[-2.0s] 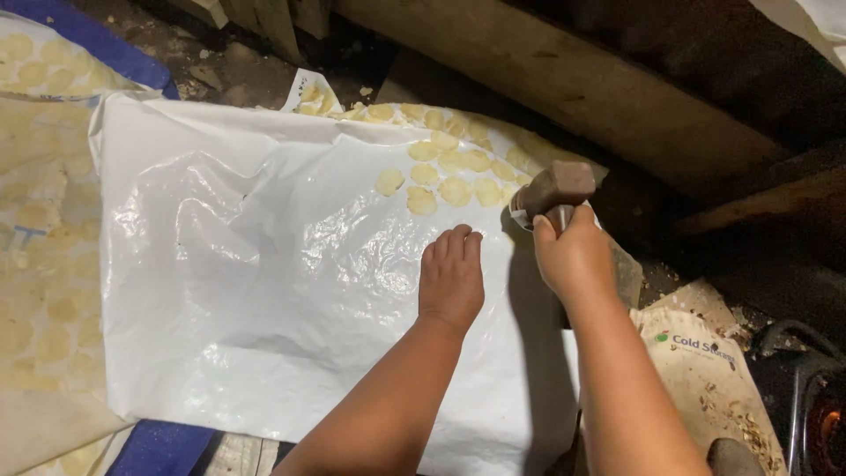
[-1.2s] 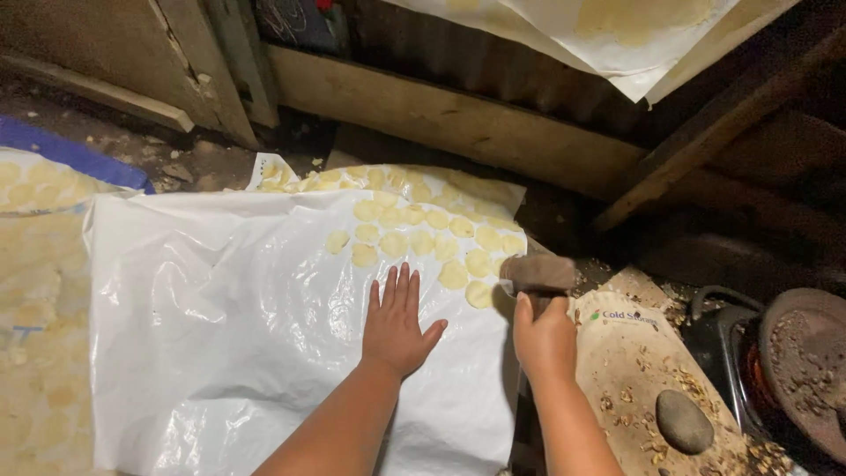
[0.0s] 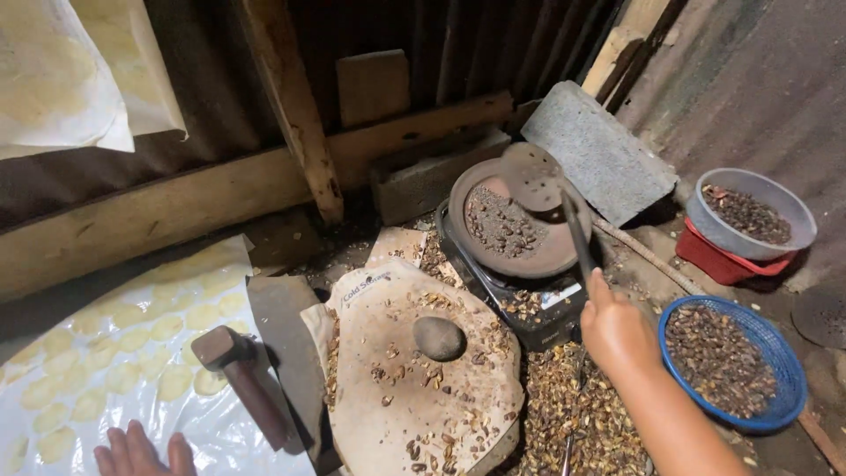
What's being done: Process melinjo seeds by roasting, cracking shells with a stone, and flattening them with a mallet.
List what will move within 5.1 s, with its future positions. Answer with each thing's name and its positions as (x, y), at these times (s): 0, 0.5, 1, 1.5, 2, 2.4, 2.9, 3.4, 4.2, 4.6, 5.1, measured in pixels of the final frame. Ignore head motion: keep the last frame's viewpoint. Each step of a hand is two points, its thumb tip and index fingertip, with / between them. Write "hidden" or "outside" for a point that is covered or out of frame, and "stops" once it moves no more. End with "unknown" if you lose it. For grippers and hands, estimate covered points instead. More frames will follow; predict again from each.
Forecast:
long-handled slotted ladle: (568, 212) (562, 227) (535, 257) (547, 250) (540, 253) (542, 251) (527, 258) (531, 252) (538, 251) (541, 247) (521, 252)
handful of melinjo seeds: hidden hidden hidden (509, 215) (510, 221) (515, 221) (497, 228) (494, 222) (507, 222) (499, 223) (425, 269)
left hand: (177, 442)/(137, 429) (176, 445)/(135, 436) (173, 448)/(130, 437) (172, 450)/(129, 438) (170, 449)/(128, 438) (170, 448)/(127, 440) (170, 448)/(128, 440) (178, 405)/(147, 388) (423, 403)/(433, 384) (405, 308)/(407, 293) (394, 256)/(416, 249)
right hand: (593, 303)/(598, 273) (589, 310)/(593, 281) (584, 304)/(572, 292) (583, 307)/(574, 290) (589, 308)/(579, 292) (597, 297)/(587, 291) (597, 295)/(581, 287) (599, 290)/(582, 280) (619, 284)/(602, 279) (613, 290)/(600, 279) (635, 342)/(612, 301)

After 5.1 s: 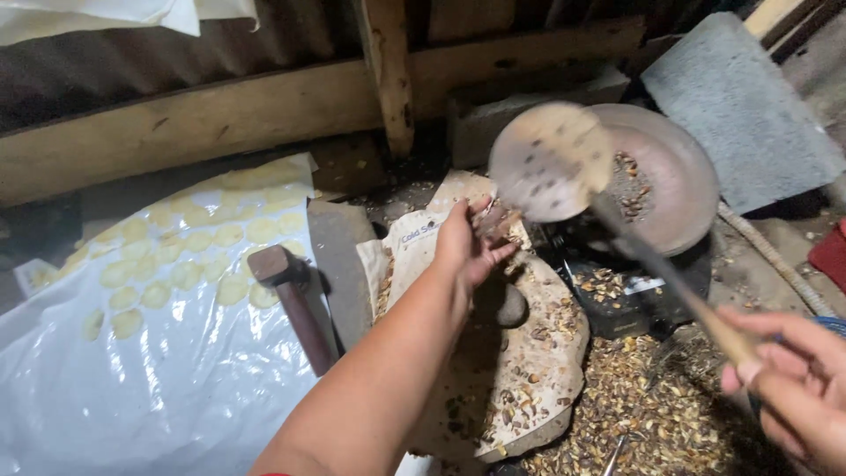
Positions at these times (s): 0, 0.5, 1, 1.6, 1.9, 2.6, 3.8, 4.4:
long-handled slotted ladle: (619, 227) (692, 241) (689, 219) (708, 366) stops
round grey stone: (509, 305) (509, 305) (509, 305) (509, 305) (484, 303) (448, 332) (443, 335) (428, 338)
handful of melinjo seeds: (494, 225) hidden hidden hidden hidden (428, 329) (432, 338) (429, 341)
left hand: (463, 205)/(488, 201) (466, 346)/(463, 332) (456, 340)/(456, 322) (460, 343)/(449, 312) (457, 339)/(453, 330) (439, 335)/(437, 326) (444, 337)/(439, 331) (438, 340)/(433, 333)
right hand: (752, 368)/(731, 310) (743, 294)/(736, 293) (740, 339)/(739, 294) (664, 339)/(664, 325) (488, 327)/(483, 284) (466, 347)/(465, 314) (469, 345)/(463, 315) (458, 353)/(455, 325)

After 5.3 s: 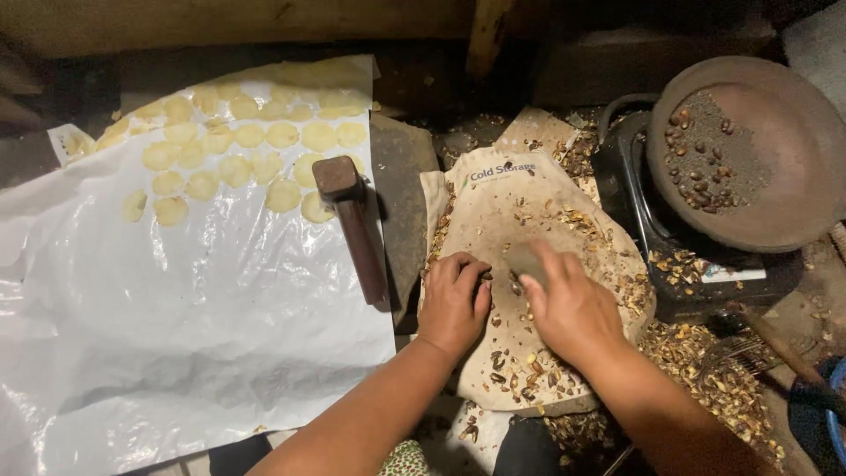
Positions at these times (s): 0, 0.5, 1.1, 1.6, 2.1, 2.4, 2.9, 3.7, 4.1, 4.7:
round grey stone: (527, 264) (527, 290) (523, 271) (505, 273) (522, 278) (510, 262) (496, 274) (488, 274) (500, 276) (491, 272)
handful of melinjo seeds: (489, 278) (505, 288) (505, 282) (495, 291) (506, 294) (498, 300) stops
left hand: (487, 287)/(486, 268) (500, 283)/(497, 274) (489, 284)/(488, 269) (489, 291)/(483, 263) (493, 283)/(491, 275) (476, 284)/(480, 266) (476, 290)/(470, 260) (472, 288)/(471, 267) (473, 280)/(473, 253) (460, 274)/(459, 247)
right hand: (530, 278)/(531, 245) (529, 298)/(528, 267) (520, 294)/(525, 260) (512, 280)/(512, 247) (523, 291)/(526, 259) (509, 281)/(513, 250) (502, 286)/(499, 254) (492, 292)/(490, 256) (502, 296)/(499, 264) (489, 290)/(488, 257)

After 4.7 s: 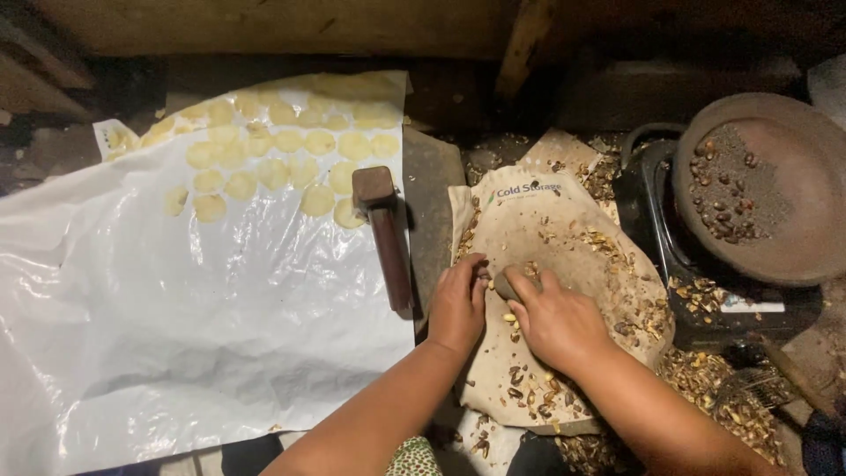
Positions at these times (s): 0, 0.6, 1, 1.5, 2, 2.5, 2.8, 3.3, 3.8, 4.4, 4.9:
round grey stone: (513, 284) (511, 276) (580, 267) (588, 265) stops
handful of melinjo seeds: (506, 307) (506, 307) (506, 307) (506, 307) (506, 307) (503, 316) (487, 314) (529, 318) (511, 322) (499, 303) (494, 306)
left hand: (481, 285)/(482, 259) (493, 306)/(479, 267) (493, 318)/(490, 281) (513, 308)/(521, 301) (517, 320)/(518, 310) (513, 330)/(503, 298) (502, 305)/(517, 299) (514, 330)/(524, 321) (527, 342)/(529, 330) (506, 311)/(503, 296) (508, 318)/(506, 309)
right hand: (512, 302)/(510, 270) (509, 294)/(505, 259) (577, 299)/(563, 268) (539, 318)/(535, 309) (583, 340)/(573, 326) (591, 345)/(587, 331) (592, 331)/(592, 327) (589, 333)/(582, 322) (580, 342)/(574, 324) (532, 341)/(527, 327) (574, 328)/(559, 318)

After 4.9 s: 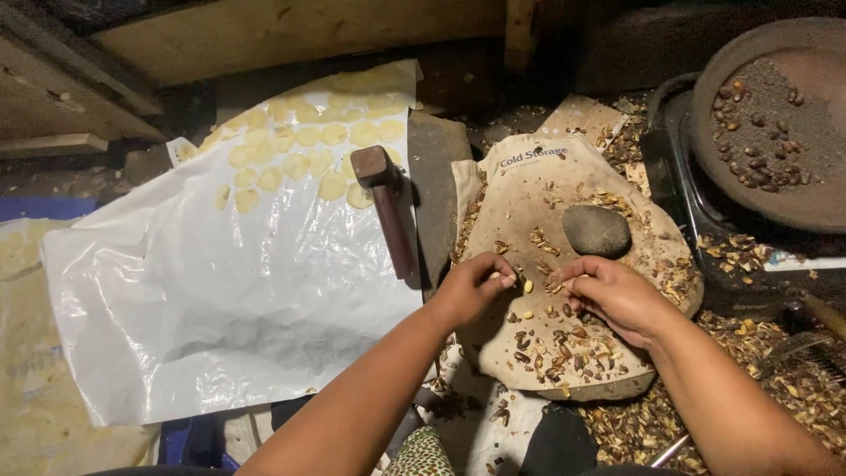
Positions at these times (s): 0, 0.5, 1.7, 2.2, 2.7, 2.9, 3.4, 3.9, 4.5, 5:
brown square-headed mallet: (383, 198) (383, 198) (383, 198) (349, 149) (201, 76) (277, 172) (186, 82) (235, 145) (264, 170) (256, 169)
handful of melinjo seeds: (509, 280) (459, 280) (328, 224) hidden hidden hidden (335, 198) hidden hidden (286, 221)
left hand: (509, 286)/(507, 278) (459, 256)/(471, 263) (281, 202)/(298, 195) (294, 206)/(291, 197) (293, 198)/(289, 196) (276, 206)/(275, 202) (295, 204)/(283, 195) (277, 209)/(271, 208) (258, 224)/(250, 223) (244, 234)/(238, 225)
right hand: (569, 290)/(556, 281) (538, 311)/(536, 302) (410, 239)/(434, 221) (342, 164)/(379, 162) (228, 114)/(235, 107) (283, 181)/(312, 173) (213, 121)/(216, 102) (243, 160)/(276, 168) (256, 185)/(297, 175) (257, 194)/(294, 182)

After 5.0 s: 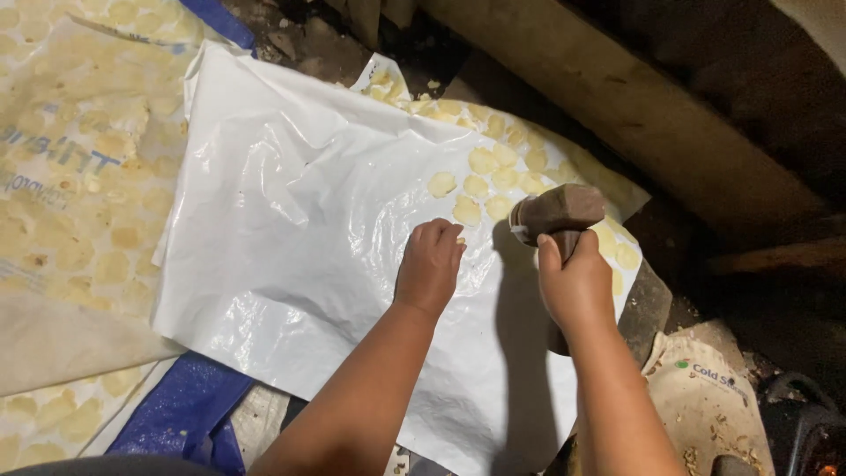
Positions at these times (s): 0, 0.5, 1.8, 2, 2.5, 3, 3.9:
brown square-headed mallet: (560, 233) (666, 199) (494, 248) (529, 228) (566, 359) (599, 376) (603, 387)
glossy white plastic sheet with flattened chips: (377, 258) (377, 258) (377, 258) (377, 258) (402, 248) (407, 277) (413, 283)
handful of melinjo seeds: (460, 241) hidden hidden hidden hidden hidden (449, 254)
left hand: (461, 251)/(463, 240) (472, 245)/(472, 240) (443, 235)/(443, 234) (445, 241)/(446, 232) (455, 218)/(456, 196) (491, 292)/(492, 275) (454, 240)/(462, 236)
right hand: (535, 250)/(562, 260) (608, 230)/(621, 212) (487, 266)/(513, 268) (508, 237)/(532, 247) (538, 367)/(564, 375) (568, 381)/(583, 400) (568, 386)/(584, 404)

